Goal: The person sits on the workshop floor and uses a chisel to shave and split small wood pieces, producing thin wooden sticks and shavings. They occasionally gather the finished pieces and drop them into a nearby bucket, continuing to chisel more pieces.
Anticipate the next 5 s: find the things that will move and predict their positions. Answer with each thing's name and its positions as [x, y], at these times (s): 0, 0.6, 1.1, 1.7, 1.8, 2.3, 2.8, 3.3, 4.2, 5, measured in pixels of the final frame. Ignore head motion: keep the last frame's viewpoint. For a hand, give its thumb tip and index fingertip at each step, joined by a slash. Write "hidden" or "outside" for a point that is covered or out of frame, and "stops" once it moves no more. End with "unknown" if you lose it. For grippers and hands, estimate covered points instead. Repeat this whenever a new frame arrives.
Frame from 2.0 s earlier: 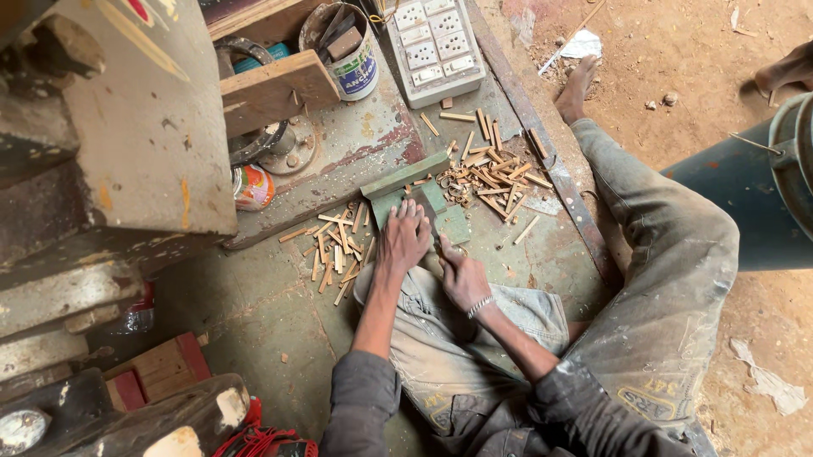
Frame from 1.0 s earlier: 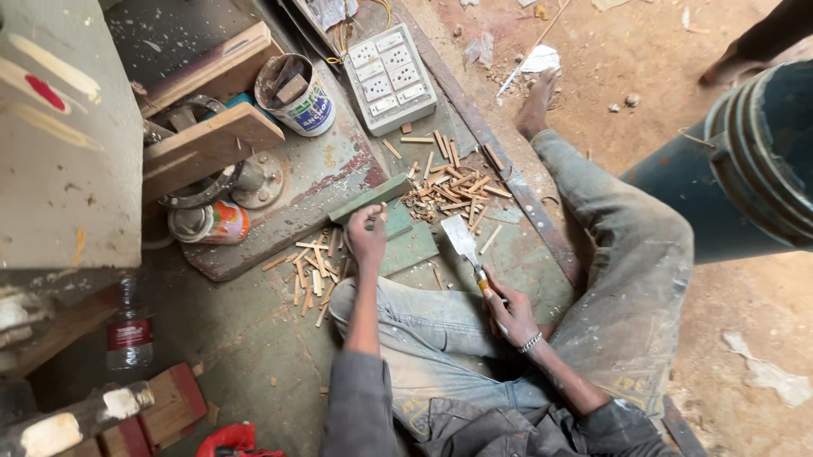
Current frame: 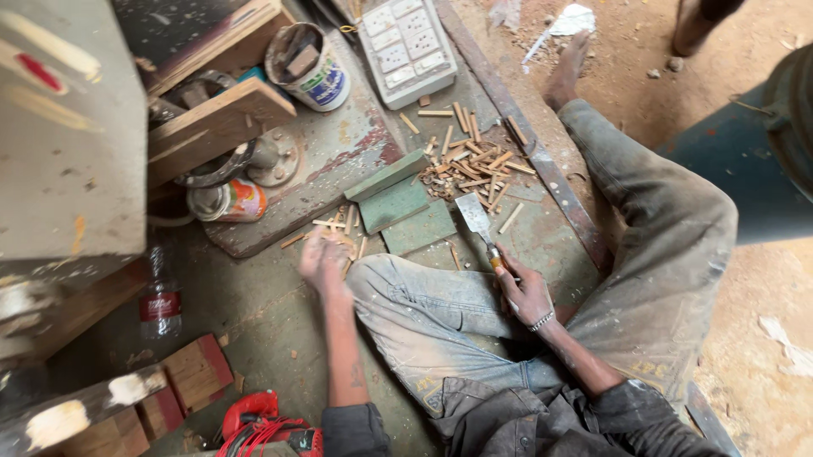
wide chisel with yellow and red handle: [490, 248] [470, 262] [456, 268] [480, 250] [480, 249] [454, 247] [440, 239] [440, 235] [425, 208] [454, 240]
small pale wooden stick: [511, 217] [511, 217] [523, 216] [402, 190] stops
left hand: [336, 239]/[323, 228] [444, 206]/[445, 192] [515, 229]/[512, 224] [409, 197]/[404, 198] [409, 192]/[404, 196] [405, 214]/[402, 208] [432, 231]/[421, 219] [433, 223]/[422, 212] [428, 200]/[413, 184] [404, 201]/[402, 190]
right hand: [498, 271]/[497, 244] [482, 288]/[479, 255] [477, 299]/[473, 284] [490, 280]/[489, 248] [491, 278]/[490, 246] [472, 279]/[468, 246] [455, 273]/[449, 254] [453, 266]/[448, 240] [425, 221]/[423, 209] [467, 268]/[465, 238]

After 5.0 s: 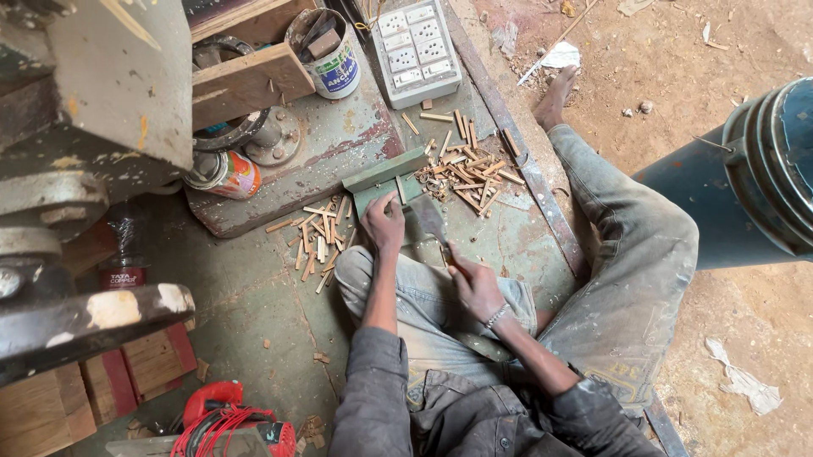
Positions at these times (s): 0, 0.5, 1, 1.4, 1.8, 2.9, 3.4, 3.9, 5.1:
wide chisel with yellow and red handle: [442, 241] [422, 232] [414, 215] [471, 255] [456, 266] [453, 274] [452, 273] [451, 274] [458, 262]
small pale wooden stick: [400, 189] [400, 189] [400, 189] [401, 185] [401, 213] hidden hidden hidden hidden
left hand: [395, 200]/[394, 190] [405, 224]/[407, 204] [396, 209]/[402, 188] [404, 195]/[394, 191] [404, 220]/[402, 212] [461, 216]/[469, 205] [467, 213]/[465, 210] [491, 191]/[495, 182] [396, 189]/[392, 186]
right hand: [453, 269]/[453, 241] [424, 257]/[424, 231] [413, 238]/[415, 219] [479, 280]/[479, 254] [469, 291]/[467, 262] [461, 293]/[461, 264] [462, 294]/[460, 265] [460, 297]/[461, 273] [469, 289]/[468, 260]

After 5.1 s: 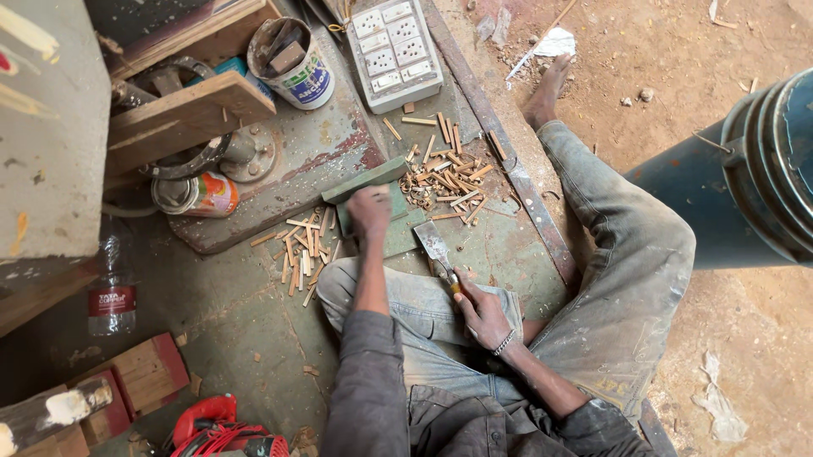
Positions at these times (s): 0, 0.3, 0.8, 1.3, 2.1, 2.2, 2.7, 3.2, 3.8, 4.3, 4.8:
wide chisel with yellow and red handle: [447, 269] [450, 268] [452, 266] [455, 266] [434, 255] [423, 254] [417, 249] [418, 248] [416, 241] [405, 219] [449, 229]
left hand: [384, 193]/[379, 190] [386, 197]/[380, 192] [394, 219]/[385, 217] [415, 250]/[397, 217] [392, 233]/[389, 220] [392, 235]/[388, 219] [398, 238]/[393, 218] [398, 241]/[395, 217] [403, 239]/[394, 210] [390, 209]/[387, 184] [393, 191]/[387, 188]
right hand: [458, 297]/[457, 266] [459, 295]/[459, 264] [462, 295]/[461, 266] [464, 293]/[465, 262] [446, 286]/[444, 253] [433, 281]/[429, 252] [426, 278]/[426, 248] [427, 277]/[427, 247] [422, 268]/[422, 241] [411, 242]/[407, 224] [457, 251]/[457, 228]

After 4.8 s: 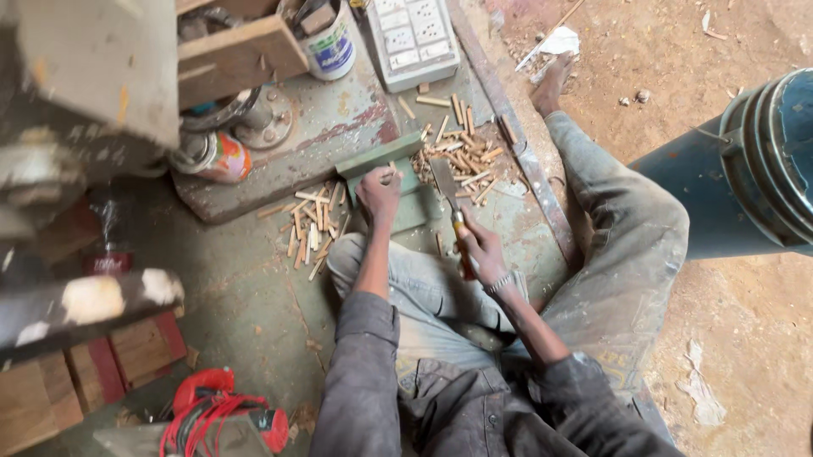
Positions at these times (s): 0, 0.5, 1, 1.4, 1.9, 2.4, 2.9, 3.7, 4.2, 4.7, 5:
wide chisel with yellow and red handle: [455, 211] [437, 231] [427, 224] [427, 222] [417, 204] [448, 210] [458, 252] [451, 255] [448, 260] [446, 261] [445, 253]
small light wooden stick: [391, 169] [391, 176] [390, 171] [390, 171] [390, 171] [390, 171] [378, 181] hidden hidden hidden hidden
left hand: [400, 173]/[393, 170] [390, 175]/[389, 175] [426, 221]/[415, 205] [426, 213]/[416, 203] [420, 193]/[409, 181] [387, 180]/[383, 173] [382, 188]/[378, 180] [345, 200]/[342, 188] [460, 187]/[459, 187] [462, 178]/[466, 156] [474, 167]/[471, 167]
right hand: [463, 232]/[462, 211] [445, 255]/[444, 228] [435, 251]/[431, 227] [435, 250]/[432, 236] [422, 233]/[420, 222] [455, 230]/[453, 207] [469, 277]/[467, 251] [461, 282]/[460, 251] stops

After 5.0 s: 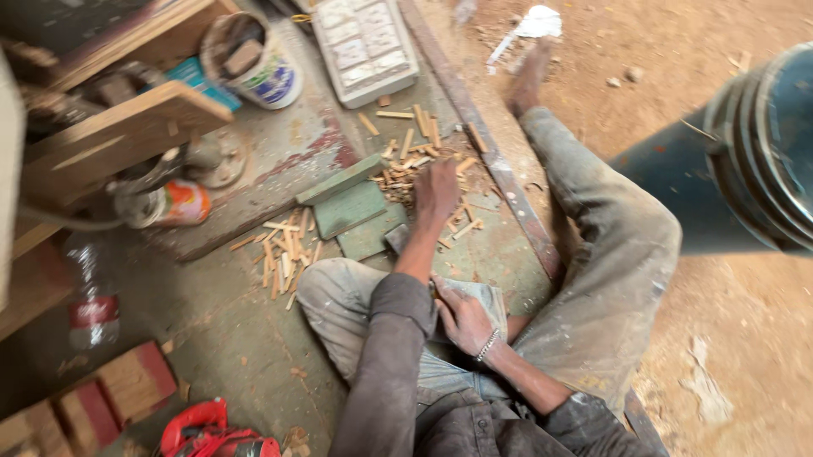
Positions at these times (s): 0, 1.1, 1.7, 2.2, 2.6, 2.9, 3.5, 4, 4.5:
wide chisel with yellow and red handle: [423, 270] [435, 265] [438, 254] [427, 240] [413, 228] [409, 246] stops
left hand: [452, 171]/[450, 170] [355, 185]/[363, 186] [362, 168]/[358, 174] [368, 199]/[365, 184] [362, 214]/[362, 193] [363, 222]/[366, 205] [377, 237]/[375, 212] [383, 236]/[377, 212] [386, 238]/[376, 209]
right hand: [437, 303]/[433, 270] [445, 289]/[444, 264] [452, 279]/[448, 252] [436, 264]/[434, 232] [421, 256]/[422, 221] [421, 274]/[421, 243] [415, 274]/[417, 244] [414, 274]/[414, 245] [413, 269]/[412, 251]

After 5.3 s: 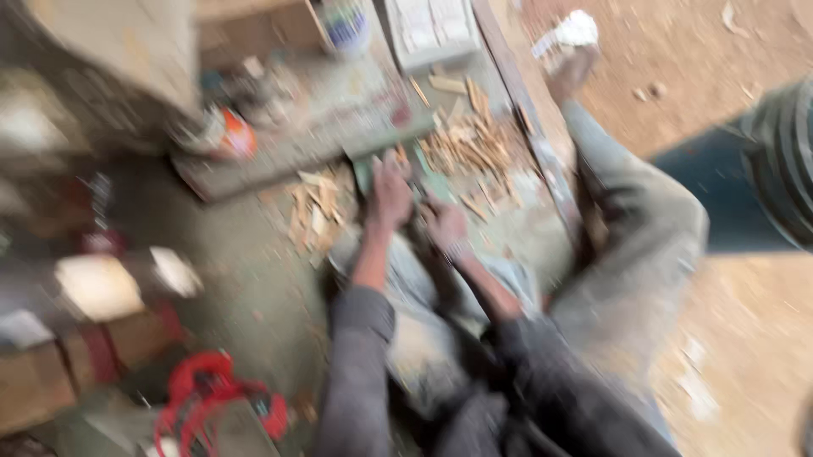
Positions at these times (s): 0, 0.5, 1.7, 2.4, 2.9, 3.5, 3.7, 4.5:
wide chisel with yellow and red handle: [422, 199] [459, 212] [431, 213] [430, 193] [464, 215] [430, 213] [430, 212] [422, 193]
left hand: [404, 189]/[404, 159] [403, 156]/[393, 156] [428, 207]/[418, 193] [431, 178]/[418, 176] [395, 175]/[396, 167] [408, 211]/[408, 187] [412, 212]/[410, 187] [401, 189]/[402, 162]
right hand: [423, 210]/[424, 207] [469, 238]/[467, 212] [437, 239]/[433, 221] [428, 208]/[425, 205] [471, 236]/[470, 212] [433, 236]/[433, 211] [434, 236]/[432, 211] [428, 212]/[429, 191]

